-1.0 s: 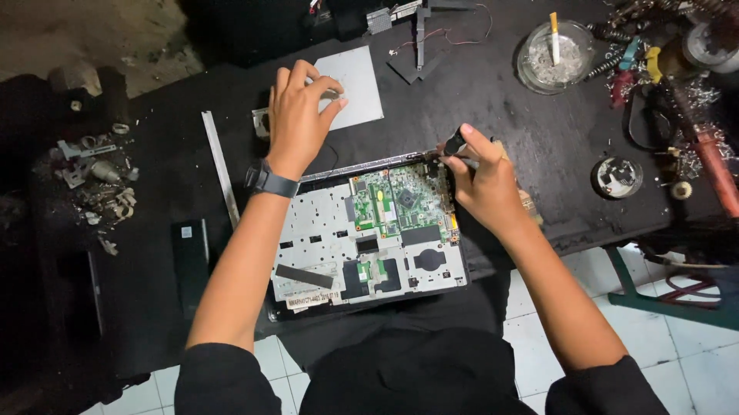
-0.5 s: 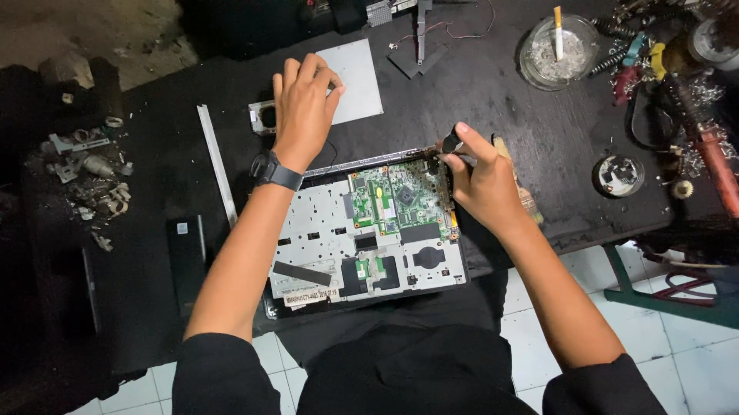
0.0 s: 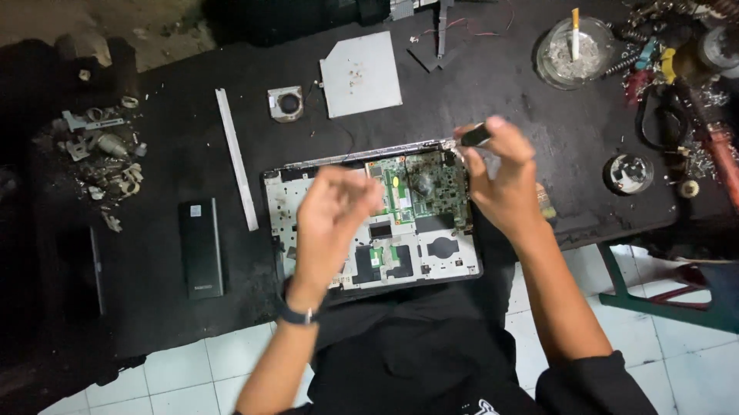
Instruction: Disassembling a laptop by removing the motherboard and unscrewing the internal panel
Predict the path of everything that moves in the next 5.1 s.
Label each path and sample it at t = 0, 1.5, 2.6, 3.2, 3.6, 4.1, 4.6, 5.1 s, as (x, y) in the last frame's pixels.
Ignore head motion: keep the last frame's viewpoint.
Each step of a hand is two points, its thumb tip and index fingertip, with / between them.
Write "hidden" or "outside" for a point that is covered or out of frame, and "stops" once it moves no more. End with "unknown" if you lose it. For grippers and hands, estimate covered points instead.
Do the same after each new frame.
black and silver screwdriver: (472, 137) (408, 156) (376, 149) (374, 150) (372, 147) (373, 144) (372, 150) (369, 149)
left hand: (377, 195)/(369, 186) (396, 248)/(382, 209) (408, 236)/(384, 193) stops
right hand: (463, 152)/(492, 114) (382, 166)/(396, 156) (379, 163)/(388, 134) (367, 164)/(377, 129) (367, 161)/(379, 120) (365, 163)/(376, 125) stops

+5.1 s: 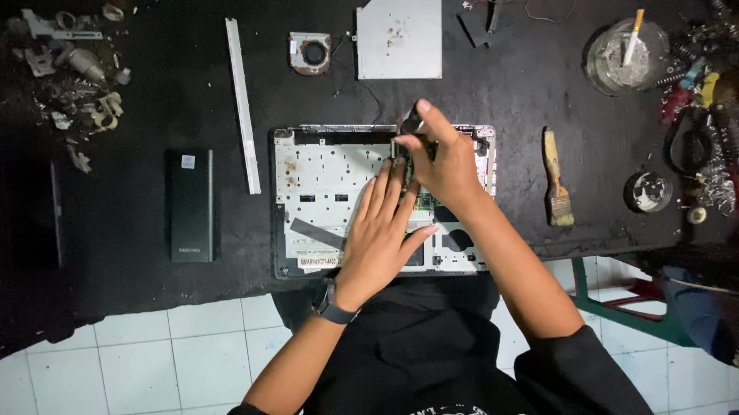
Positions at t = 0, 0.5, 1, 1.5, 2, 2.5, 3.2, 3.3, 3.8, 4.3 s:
black and silver screwdriver: (410, 123) (411, 126) (434, 108) (430, 107) (436, 103) (436, 99) stops
right hand: (400, 138)/(422, 102) (401, 136)/(419, 99) (410, 122)/(456, 75) (408, 123)/(449, 76) (414, 117)/(458, 68) stops

